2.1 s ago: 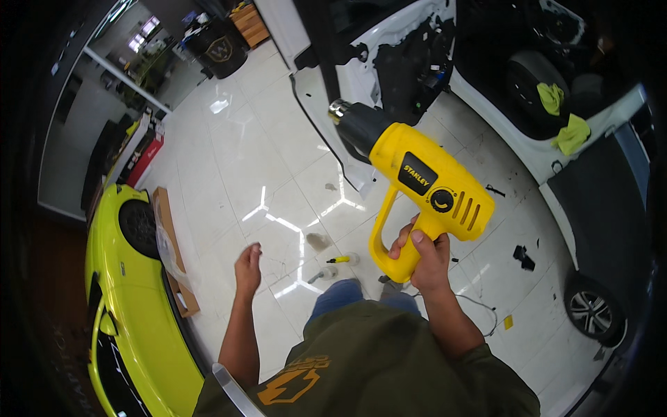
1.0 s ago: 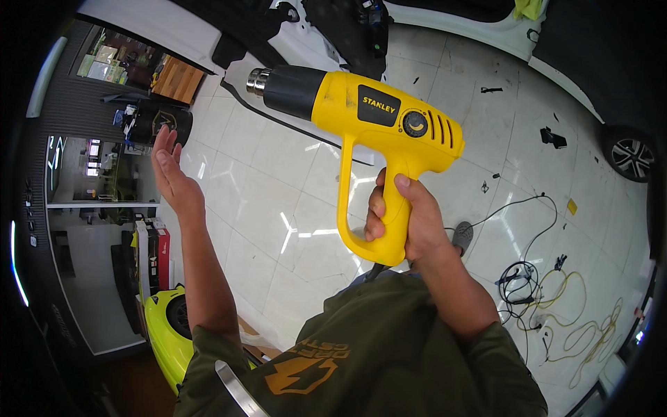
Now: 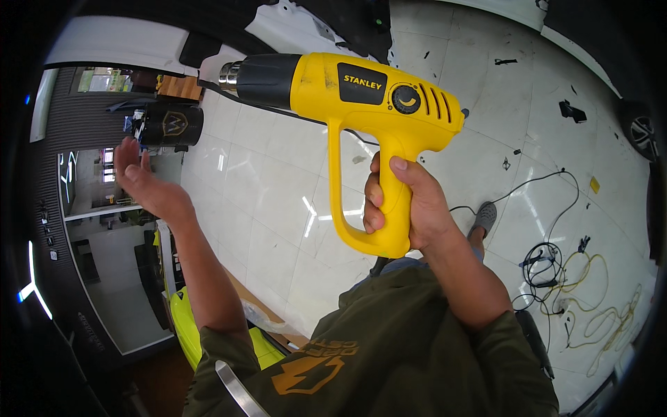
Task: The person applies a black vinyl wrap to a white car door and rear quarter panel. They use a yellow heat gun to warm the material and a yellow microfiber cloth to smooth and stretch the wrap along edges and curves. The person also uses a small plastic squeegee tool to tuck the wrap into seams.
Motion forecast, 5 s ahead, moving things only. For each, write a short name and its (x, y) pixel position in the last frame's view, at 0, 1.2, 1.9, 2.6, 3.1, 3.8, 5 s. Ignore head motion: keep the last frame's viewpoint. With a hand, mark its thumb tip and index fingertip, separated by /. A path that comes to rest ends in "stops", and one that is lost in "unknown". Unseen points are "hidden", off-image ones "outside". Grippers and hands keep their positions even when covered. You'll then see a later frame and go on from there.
yellow Stanley heat gun: (375, 104) (389, 113) (397, 133) (368, 126) (366, 129) (401, 144) (421, 158)
left hand: (133, 162)/(129, 141) (188, 133)/(188, 124) (191, 108)/(202, 95) (261, 191)/(266, 196) (310, 224)/(311, 229) (242, 107)/(238, 114) (234, 114)/(245, 115)
right hand: (396, 159)/(377, 168) (405, 170)/(396, 171) (411, 182)/(402, 183) (385, 171)/(377, 174) (381, 171)/(377, 174) (409, 185)/(404, 186) (433, 194)/(426, 198)

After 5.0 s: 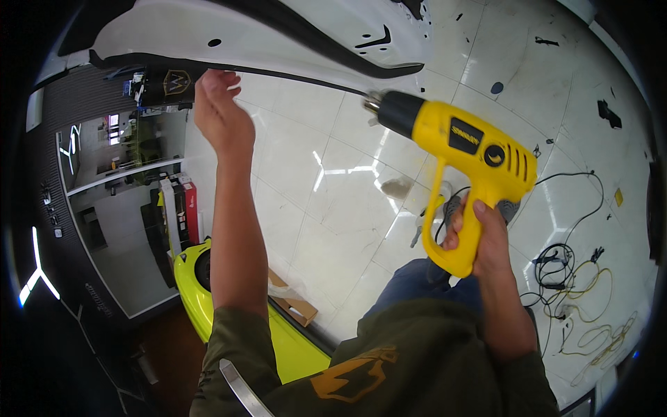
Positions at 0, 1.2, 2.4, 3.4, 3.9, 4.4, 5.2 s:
yellow Stanley heat gun: (469, 149) (638, 214) hidden hidden outside (439, 23) (418, 58)
yellow microfiber cloth: hidden hidden hidden hidden (222, 233) (257, 92) (277, 105)
left hand: (208, 77)/(229, 76) (470, 158)/(464, 162) unknown
right hand: (479, 202)/(468, 203) (630, 238)/(623, 240) unknown

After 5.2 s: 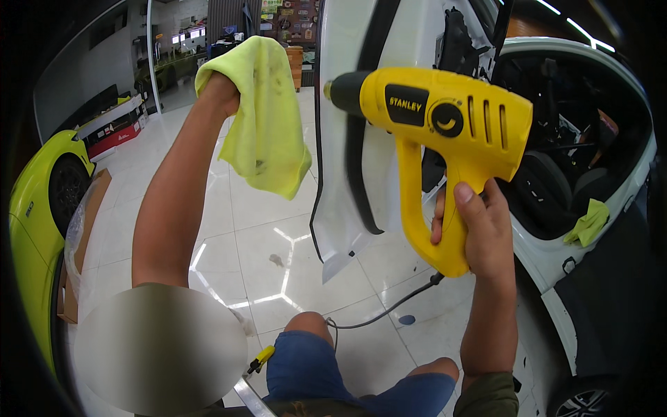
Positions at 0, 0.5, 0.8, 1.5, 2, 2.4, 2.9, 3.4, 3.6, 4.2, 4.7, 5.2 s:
yellow Stanley heat gun: (429, 117) (420, 107) (498, 88) (518, 110) (489, 126) (423, 165) (398, 234) (386, 263) (402, 256) (379, 274) (374, 275) (372, 283)
yellow microfiber cloth: (263, 109) (276, 113) (301, 68) (298, 145) (300, 195) (290, 232) (287, 268) (290, 261) (293, 264) (299, 260) (291, 270) (291, 267)
left hand: (251, 49)/(267, 52) (272, 48)/(286, 50) (310, 10)/(310, 6) (313, 102)/(312, 81) (310, 178)/(307, 155) (292, 206)/(297, 194) (280, 264)/(281, 256) (281, 285)/(280, 282) (290, 286)/(290, 279) (308, 263)/(303, 248) (306, 281)/(302, 264) (312, 280)/(310, 270)
right hand: (456, 181)/(448, 177) (455, 164)/(450, 162) (521, 161)/(496, 157) (540, 188)/(512, 171) (512, 197)/(488, 185) (445, 229)/(440, 219) (414, 280)/(411, 266) (400, 302)/(398, 289) (404, 301)/(401, 285) (389, 310)/(386, 306) (387, 310)/(387, 308) (387, 317)/(386, 314)

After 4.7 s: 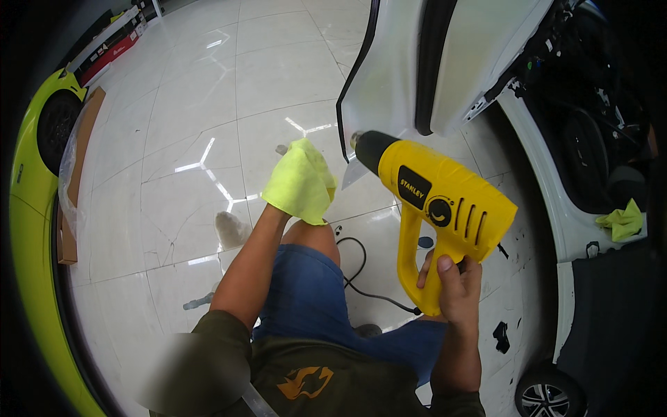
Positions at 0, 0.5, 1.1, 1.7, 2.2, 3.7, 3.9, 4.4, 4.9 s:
yellow Stanley heat gun: (427, 196) (420, 207) (445, 195) (458, 186) (477, 194) (541, 152) (580, 133) hidden hidden
yellow microfiber cloth: (300, 182) (307, 181) (329, 174) (324, 162) (313, 137) (311, 92) (317, 53) outside hidden
left hand: (319, 183)/(316, 160) (327, 183)/(326, 169) (353, 173)/(349, 157) (344, 147)/(341, 135) (337, 116)/(337, 110) (342, 83)/(341, 73) (352, 43)/(352, 22) outside unknown
right hand: (440, 257)/(435, 250) (434, 263)/(431, 256) (459, 258)/(452, 241) (471, 251)/(464, 234) (489, 262)/(478, 238) (545, 248)/(523, 208) (585, 245)/(556, 195) unknown

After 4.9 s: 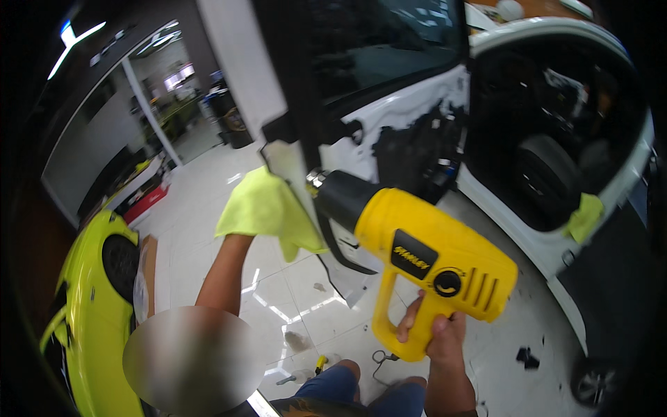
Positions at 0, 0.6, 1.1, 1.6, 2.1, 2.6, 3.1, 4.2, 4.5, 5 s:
yellow Stanley heat gun: (425, 261) (471, 273) (505, 283) (517, 343) (582, 404) (594, 386) hidden hidden hidden hidden
yellow microfiber cloth: (269, 211) (272, 200) (274, 213) (298, 252) (438, 313) (550, 260) (611, 223) (607, 205) (617, 209) (623, 203)
left hand: (275, 191)/(271, 177) (291, 193)/(281, 184) (280, 188)/(273, 172) (302, 208)/(296, 198) (437, 284)/(441, 284) (559, 243)/(559, 246) (620, 220)/(619, 220) (617, 209)/(617, 207) (628, 210)/(629, 211) (630, 211)/(636, 202)
right hand: (442, 318)/(421, 293) (486, 351)/(463, 332) (525, 347)/(506, 341) (511, 386)/(501, 378) outside (581, 398)/(583, 395) (594, 393)/(593, 396) unknown

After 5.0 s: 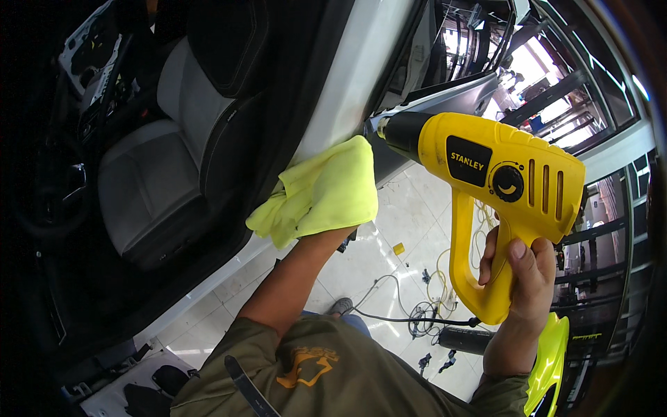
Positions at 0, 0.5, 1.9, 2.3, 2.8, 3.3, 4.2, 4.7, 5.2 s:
yellow Stanley heat gun: (485, 172) (527, 197) (523, 219) (527, 230) (502, 262) (482, 263) (491, 236) (478, 222) (466, 248)
yellow microfiber cloth: (333, 188) (327, 173) (317, 158) (344, 140) (346, 141) (399, 109) (464, 72) (461, 93) (420, 144)
left hand: (360, 184)/(361, 157) (356, 159)/(357, 139) (354, 150)/(356, 118) (366, 142)/(363, 132) (366, 125)/(366, 106) (411, 124)/(419, 109) (466, 89)/(469, 81) (463, 111)/(466, 105) (422, 149)/(427, 148)
right hand: (518, 242)/(502, 219) (549, 250)/(534, 224) (533, 257)/(517, 241) (534, 265)/(520, 250) (503, 279)/(495, 276) (483, 274)/(477, 274) (491, 242)/(488, 244) (480, 226)/(476, 229) (466, 249)/(463, 253)

